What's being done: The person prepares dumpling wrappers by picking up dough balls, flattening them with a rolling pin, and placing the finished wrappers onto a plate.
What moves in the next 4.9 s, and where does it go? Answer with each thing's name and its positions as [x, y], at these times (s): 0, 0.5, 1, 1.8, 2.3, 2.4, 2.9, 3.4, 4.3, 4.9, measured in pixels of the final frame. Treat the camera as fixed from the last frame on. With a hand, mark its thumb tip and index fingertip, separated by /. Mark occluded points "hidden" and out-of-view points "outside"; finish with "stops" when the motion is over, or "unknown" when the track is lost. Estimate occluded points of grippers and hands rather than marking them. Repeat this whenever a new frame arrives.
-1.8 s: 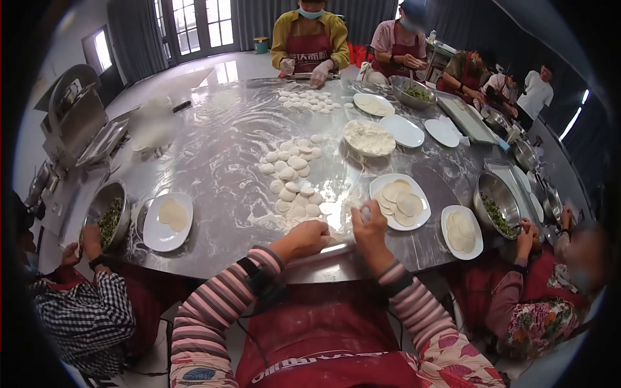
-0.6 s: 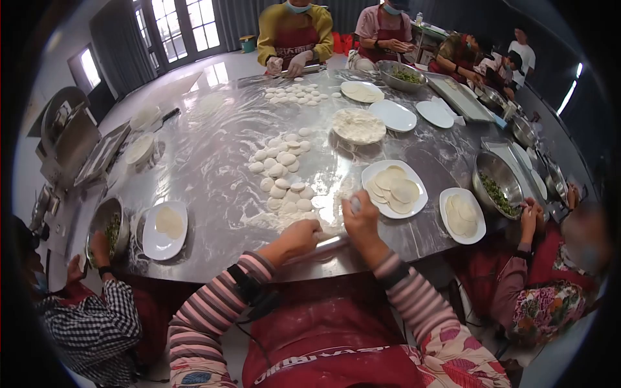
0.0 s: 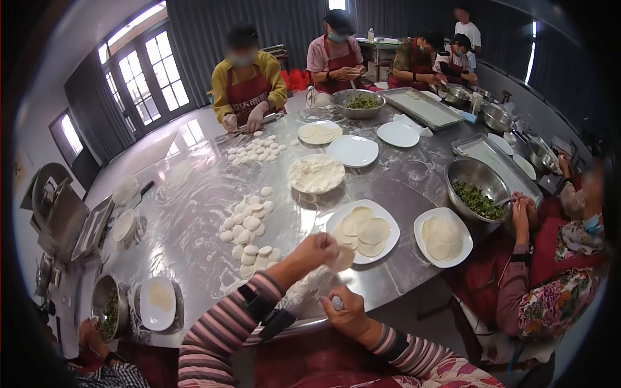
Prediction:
steel rolling pin with upright handle: [296, 325] [289, 328] [289, 333] [290, 309] [290, 315] [291, 330] [286, 326] [287, 314] [289, 311] [283, 313]
round dough wrapper: [340, 258] [366, 232] stops
round dough wrapper: hidden hidden [282, 278] [300, 293] [299, 298] [298, 307] [301, 304] [302, 295] [302, 295] [296, 297]
left hand: [338, 251]/[337, 248] [267, 248]/[268, 245] [279, 276]/[275, 273] [295, 295]/[294, 293] [290, 301]/[292, 297] [286, 304]/[287, 300] [286, 303]/[286, 300] [293, 298]/[292, 297] [291, 298]/[291, 295] [286, 300]/[286, 297]
right hand: [322, 300]/[330, 296] [322, 300]/[331, 296] [324, 303]/[332, 301] [304, 262]/[311, 261] [311, 270]/[317, 268] [319, 285]/[323, 285] [316, 284]/[324, 282] [306, 265]/[313, 265] stops

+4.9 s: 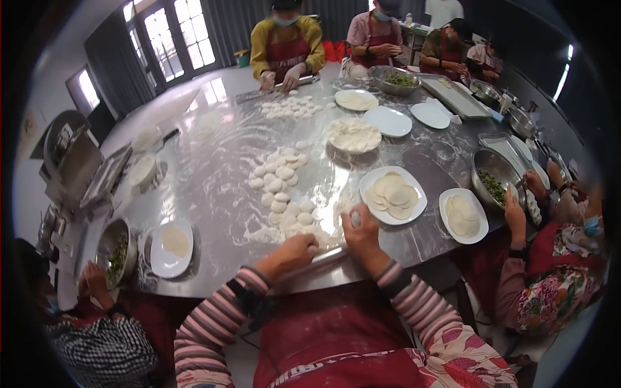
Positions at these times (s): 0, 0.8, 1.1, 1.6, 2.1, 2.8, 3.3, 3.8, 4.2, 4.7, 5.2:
steel rolling pin with upright handle: [315, 261] [326, 278] [322, 280] [314, 273] [316, 273] [318, 279] [318, 270] [322, 259] [321, 261] [316, 268] [317, 279]
round dough wrapper: [322, 250] [396, 201] stops
round dough wrapper: hidden hidden hidden [317, 258] [324, 259] [324, 260] [327, 255] [328, 246] [331, 247] [329, 252] [325, 261]
left hand: [315, 250]/[314, 249] [319, 203]/[316, 197] [310, 208]/[309, 195] [313, 251]/[311, 250] [313, 255]/[316, 254] [317, 252]/[315, 251] [319, 254]/[317, 251] [323, 244]/[321, 243] [325, 246]/[325, 244] [320, 248]/[319, 248] [318, 253]/[318, 251]
right hand: [343, 215]/[351, 213] [361, 255]/[372, 249] [360, 253]/[370, 248] [349, 235]/[358, 232] [353, 231]/[358, 231] [353, 237]/[363, 236] [349, 225]/[357, 224] [342, 213]/[350, 211] [345, 215]/[352, 214] [349, 222]/[357, 221] [355, 238]/[364, 238]

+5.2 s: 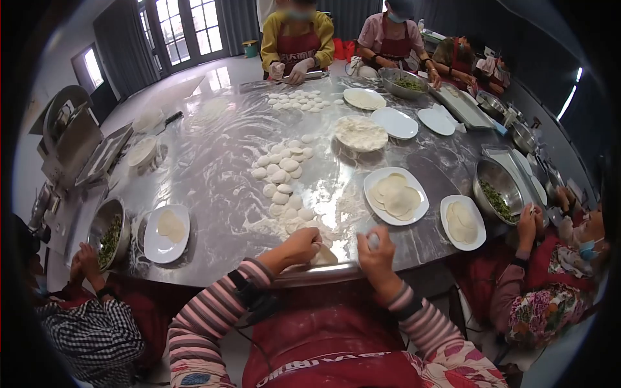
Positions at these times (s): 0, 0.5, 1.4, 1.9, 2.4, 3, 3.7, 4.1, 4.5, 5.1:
steel rolling pin with upright handle: [317, 275] [317, 276] [327, 270] [323, 277] [317, 260] [318, 269] [318, 265] [317, 252] [317, 253] [319, 271]
round dough wrapper: [324, 257] [320, 258] [398, 199] stops
left hand: [319, 248]/[318, 245] [313, 247]/[313, 245] [350, 192]/[347, 189] [316, 215]/[314, 206] [319, 245]/[317, 244] [315, 251]/[313, 251] [320, 246]/[316, 243] [323, 239]/[320, 237] [322, 241]/[322, 238] [320, 245]/[318, 243]
right hand: [359, 235]/[368, 236] [358, 234]/[368, 236] [363, 246]/[373, 243] [361, 249]/[372, 248] [352, 216]/[361, 217] [357, 230]/[365, 230] [356, 226]/[365, 226] [344, 204]/[352, 203] [346, 207]/[354, 206] [360, 231]/[367, 232]

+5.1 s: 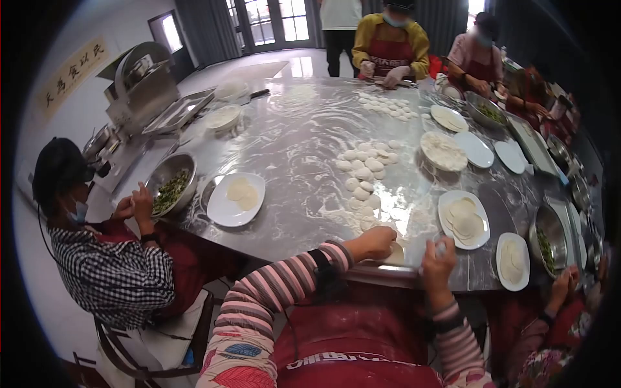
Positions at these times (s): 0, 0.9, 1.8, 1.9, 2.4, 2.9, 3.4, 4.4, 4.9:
steel rolling pin with upright handle: [382, 272] [386, 264] [397, 273] [397, 272] [385, 275] [376, 273] [380, 273] [384, 272] [386, 264]
round dough wrapper: [392, 254] [391, 252] [451, 219] [457, 220] stops
left hand: [389, 247]/[387, 245] [390, 245]/[389, 243] [450, 207]/[444, 203] [429, 201]/[425, 196] [370, 211]/[362, 207] [370, 232]/[364, 218] [359, 221]/[368, 213] [391, 216]/[391, 208] [388, 246]/[386, 241]
right hand: [430, 244]/[436, 246] [429, 231]/[436, 234] [432, 255]/[441, 255] [430, 257]/[440, 256] [428, 257]/[438, 257] [428, 253]/[436, 256] [433, 251]/[442, 255] [431, 252]/[439, 255] [427, 237]/[436, 238]

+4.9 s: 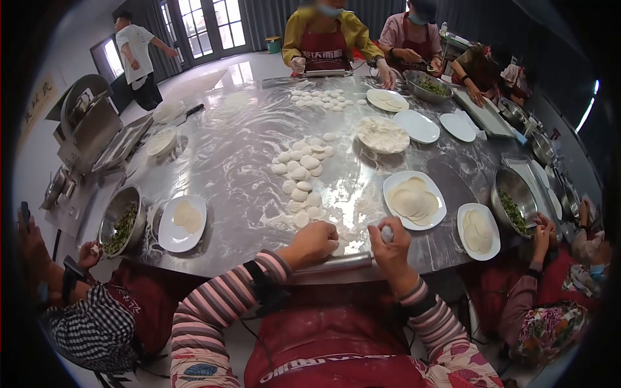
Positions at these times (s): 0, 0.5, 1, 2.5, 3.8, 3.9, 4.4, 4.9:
steel rolling pin with upright handle: [332, 264] [335, 259] [334, 254] [332, 274] [333, 274] [335, 279] [347, 271] [337, 276]
round dough wrapper: [335, 250] [338, 248] [340, 239] [342, 252] [337, 253] [341, 249] [402, 191] [402, 191]
left hand: [334, 243]/[332, 239] [334, 246]/[331, 244] [338, 241]/[336, 239] [332, 250]/[333, 246] [336, 250]/[334, 247] [343, 243]/[342, 237] [369, 198]/[365, 186] [304, 224]/[303, 219]
right hand: [371, 228]/[381, 228] [370, 217]/[378, 217] [365, 208]/[373, 207] [377, 238]/[386, 240] [373, 237]/[383, 236] [376, 248]/[386, 246] [378, 243]/[388, 242] [381, 239]/[392, 239]

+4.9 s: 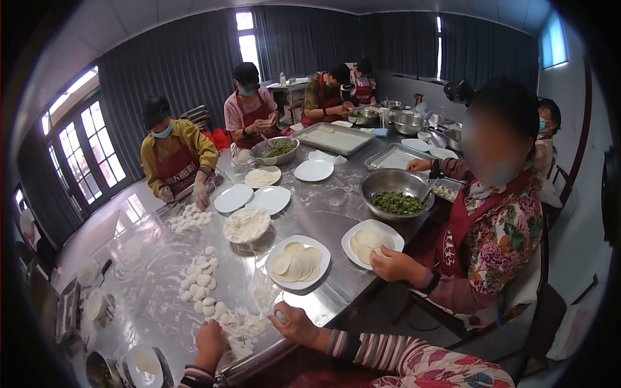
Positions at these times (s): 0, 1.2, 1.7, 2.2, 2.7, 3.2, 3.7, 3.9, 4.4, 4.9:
steel rolling pin with upright handle: [254, 361] [253, 346] [261, 357] [257, 354] [251, 346] [250, 345] [250, 346] [255, 360] [254, 356] [250, 349]
left hand: [221, 333]/[218, 329] [254, 334]/[253, 331] [249, 337]/[248, 334] [253, 341]/[253, 339] [254, 337]/[253, 334] [252, 333]/[252, 331] [254, 329]/[253, 326] [255, 340]/[256, 338] stops
right hand: [270, 318]/[278, 313] [256, 303]/[261, 302] [270, 316]/[275, 312] [264, 311]/[269, 309] [253, 303]/[257, 301] [248, 300]/[252, 297] [251, 302]/[255, 299] [266, 317]/[272, 315] [264, 314]/[270, 312] [256, 307]/[261, 304]

